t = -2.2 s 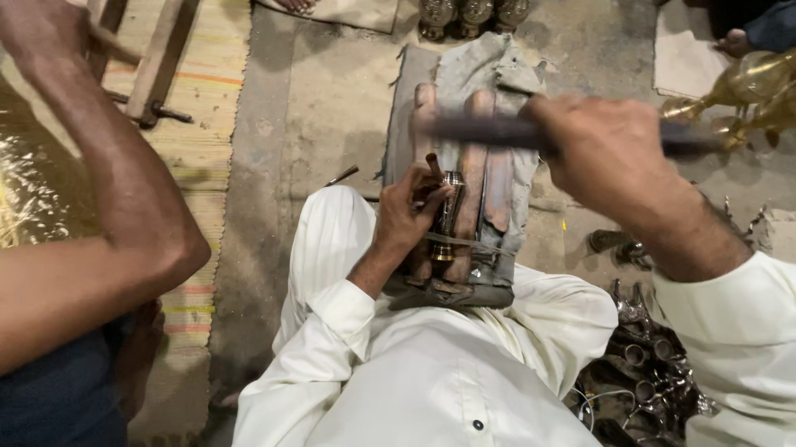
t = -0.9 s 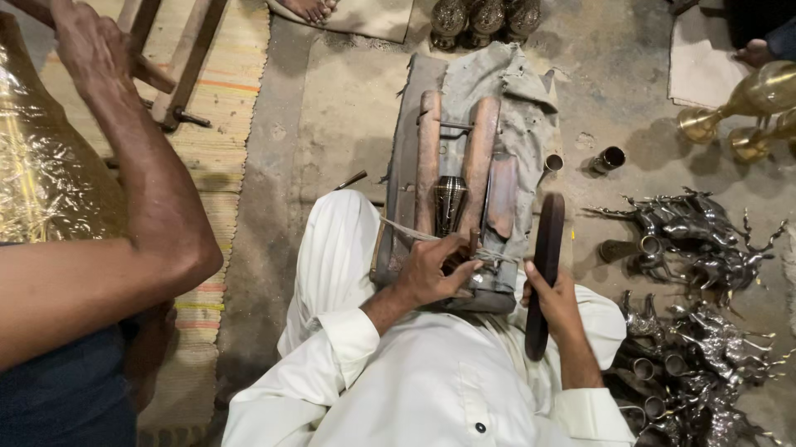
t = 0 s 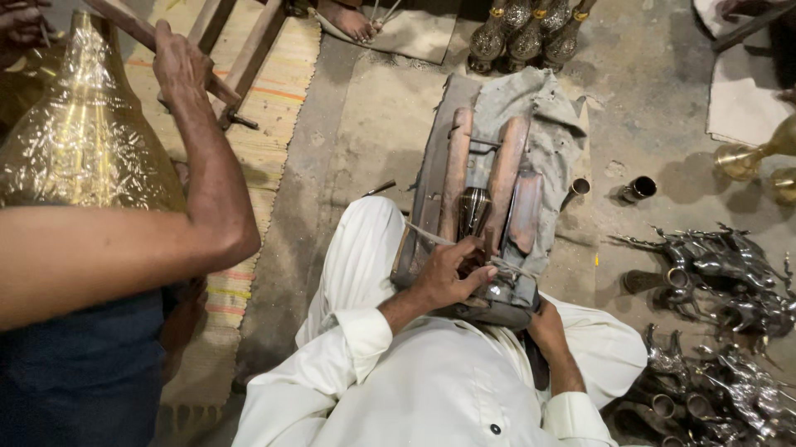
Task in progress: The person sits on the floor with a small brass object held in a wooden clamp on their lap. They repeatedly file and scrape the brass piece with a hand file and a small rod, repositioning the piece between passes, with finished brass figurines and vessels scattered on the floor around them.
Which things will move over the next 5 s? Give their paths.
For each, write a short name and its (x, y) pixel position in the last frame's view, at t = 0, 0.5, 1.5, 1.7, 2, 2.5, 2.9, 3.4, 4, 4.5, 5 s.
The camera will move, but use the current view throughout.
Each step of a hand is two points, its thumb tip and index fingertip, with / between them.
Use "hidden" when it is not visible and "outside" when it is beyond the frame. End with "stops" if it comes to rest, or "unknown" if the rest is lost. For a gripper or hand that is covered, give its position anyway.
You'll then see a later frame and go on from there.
dark wooden mallet stick: (537, 348) (535, 342) (616, 269) (615, 252) (618, 210) (572, 146) (580, 147) (585, 152) (540, 217) (580, 264) (622, 263)
thin engraving chisel with red band: (486, 248) (430, 219) (490, 226) (484, 225) (471, 211) (453, 202) (450, 210) (448, 211) (467, 203) (512, 223) (510, 228)
small dark engraved brass vase: (471, 219) (469, 234) stops
left hand: (493, 272)/(490, 255) (443, 240)/(438, 214) (480, 233)/(497, 218) (479, 232)/(492, 211) (476, 224)/(470, 203) (472, 218)/(460, 208) (474, 217)/(459, 208) (471, 222)/(457, 212) (474, 218)/(468, 200) (482, 225)/(510, 215) (479, 227)/(507, 219)
right hand: (507, 296)/(514, 288) (515, 306)/(510, 303) (607, 281)/(605, 235) (611, 261)/(607, 217) (593, 205)/(584, 175) (546, 146)/(530, 131) (527, 160)/(528, 143) (534, 159)/(522, 147) (545, 254)/(548, 222) (558, 286)/(580, 268) (589, 282)/(619, 264)

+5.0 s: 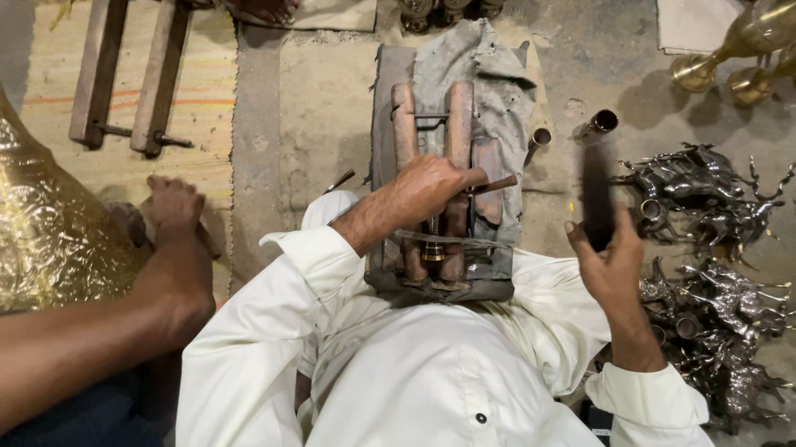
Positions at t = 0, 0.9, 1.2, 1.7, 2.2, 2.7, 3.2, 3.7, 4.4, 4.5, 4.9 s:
dark wooden mallet stick: (597, 199) (582, 185) (585, 178) (584, 160) (588, 182) (563, 208) (561, 228) (529, 261) (501, 243) stops
thin engraving chisel with red band: (483, 187) (450, 188) (458, 181) (473, 176) (483, 177) (494, 189) (488, 201) (392, 176) (364, 177) (371, 182) hidden
left hand: (452, 193)/(478, 179) (449, 196)/(449, 174) (456, 194)/(454, 174) (456, 186)/(465, 169) (460, 189)/(476, 170) (471, 202)/(488, 184) (467, 211)/(488, 193) (405, 190)/(398, 170) (372, 174)/(370, 172) (387, 180)/(383, 170) (392, 175)/(396, 174)
right hand: (569, 225)/(594, 200) (571, 191)/(557, 154) (581, 195)/(570, 156) (580, 193)/(593, 159) (577, 207)/(590, 175) (561, 237)/(576, 216) (565, 258)/(579, 238) (506, 267)/(511, 255) (482, 269)/(489, 259) (483, 267)/(491, 257) (486, 264)/(497, 252)

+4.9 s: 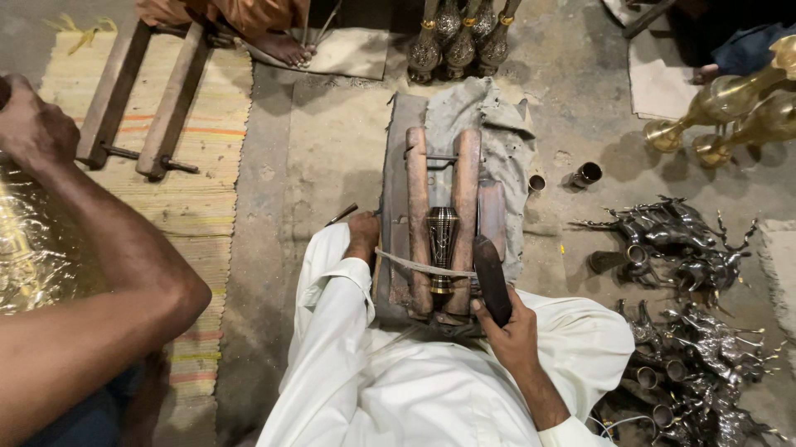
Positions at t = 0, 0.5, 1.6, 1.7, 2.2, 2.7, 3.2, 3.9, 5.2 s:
dark wooden mallet stick: (491, 282) (499, 283) (490, 278) (487, 279) (516, 292) (506, 305) (535, 277) (550, 249) (613, 178)
thin engraving chisel with red band: hidden hidden (439, 208) (433, 209) (392, 201) (404, 199) (463, 206) (484, 218) (459, 210)
left hand: (386, 212)/(389, 211) (401, 217)/(409, 208) (460, 223)/(447, 201) (451, 223)/(445, 201) (394, 203)/(400, 191) (419, 217)/(416, 193) (458, 224)/(463, 199) (462, 223)/(469, 213) (448, 224)/(458, 200)
right hand: (476, 303)/(487, 292) (482, 305)/(492, 298) (472, 303)/(479, 292) (470, 305)/(477, 294) (504, 298)/(496, 285) (487, 308)/(485, 300) (520, 294)/(524, 270) (549, 280)/(562, 254) (590, 203)/(617, 184)

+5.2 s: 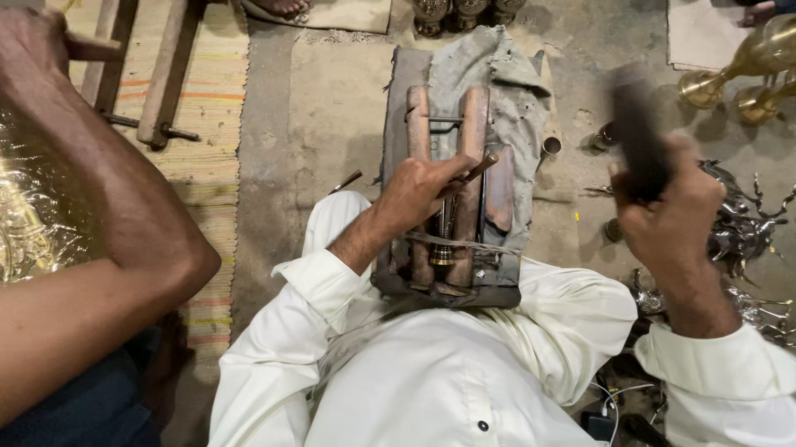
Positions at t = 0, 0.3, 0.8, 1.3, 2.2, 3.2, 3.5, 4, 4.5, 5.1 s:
dark wooden mallet stick: (639, 139) (614, 160) (604, 139) (606, 152) (573, 168) (609, 213) (593, 211) (602, 176) (607, 119) (524, 92)
thin engraving chisel with red band: (470, 175) (467, 172) (445, 182) (437, 191) (420, 197) (488, 188) (485, 186) (463, 178) (439, 166) (421, 175)
left hand: (458, 190)/(469, 165) (467, 185)/(464, 162) (450, 193)/(441, 174) (455, 194)/(436, 185) (433, 187)/(422, 178) (467, 193)/(488, 179) (463, 192)/(480, 176) (460, 193)/(464, 167) (452, 182)/(443, 166) (448, 180)/(429, 173)
right hand: (612, 166)/(644, 145) (605, 174)/(596, 134) (581, 139)/(558, 116) (569, 150)/(555, 126) (553, 163)/(531, 140) (608, 227)/(610, 186) (603, 237)/(601, 192) (604, 176)/(595, 144) (575, 128)/(552, 108) (476, 100)/(454, 71)

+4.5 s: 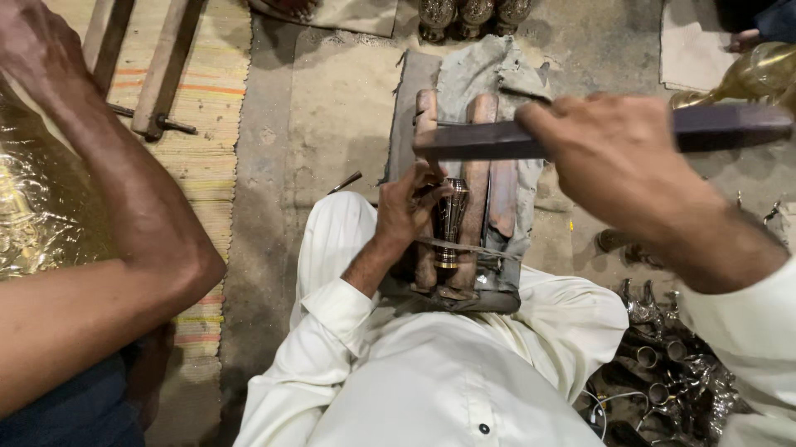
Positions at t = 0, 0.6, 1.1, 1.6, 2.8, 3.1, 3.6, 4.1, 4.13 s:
dark wooden mallet stick: (603, 133) (526, 102) (543, 118) (437, 176) (592, 215) (591, 216) (585, 235) (606, 189) (602, 184)
thin engraving chisel with red band: (437, 171) (418, 180) (418, 188) (372, 199) (484, 182) (488, 190) (468, 183) (459, 178) (458, 176)
left hand: (448, 188)/(440, 172) (445, 186)/(426, 178) (436, 187)/(419, 179) (392, 206)/(382, 190) (466, 194)/(481, 174) (454, 188)/(487, 180) (458, 195)/(474, 175) (458, 194)/(459, 169) (458, 192)/(458, 168)
right hand: (572, 139)/(550, 120) (478, 108)/(459, 78) (491, 143)/(487, 122) (440, 206)/(452, 179) (589, 234)/(594, 188) (583, 243)/(599, 211) (582, 252)/(588, 216) (592, 208)/(584, 165) (593, 204)/(584, 162)

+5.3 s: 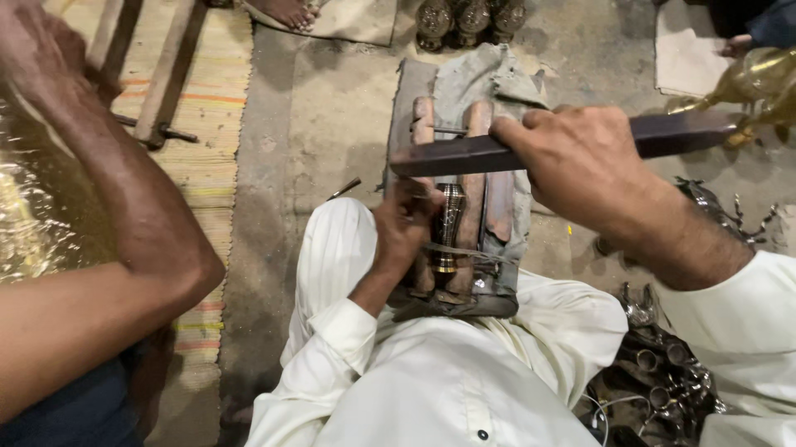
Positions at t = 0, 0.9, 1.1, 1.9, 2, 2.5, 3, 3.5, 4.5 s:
dark wooden mallet stick: (566, 145) (485, 131) (538, 136) (439, 163) (460, 154) (571, 178) (580, 209) (595, 216) (563, 139)
thin engraving chisel with red band: (420, 186) (418, 190) (412, 200) (391, 189) (413, 184) (464, 185) (480, 186) (480, 194) (446, 184)
left hand: (437, 192)/(424, 182) (436, 200)/(425, 186) (435, 197)/(421, 190) (410, 199)/(401, 177) (433, 195)/(426, 170) (456, 201)/(463, 176) (465, 200)/(475, 179) (461, 206)/(477, 188) (451, 199)/(442, 180)
right hand: (539, 152)/(518, 131) (492, 138)/(483, 105) (499, 149)/(491, 134) (440, 203)/(447, 183) (460, 198)/(462, 178) (564, 206)/(581, 174) (577, 237)/(590, 208) (576, 235)/(593, 208) (570, 149)/(562, 119)

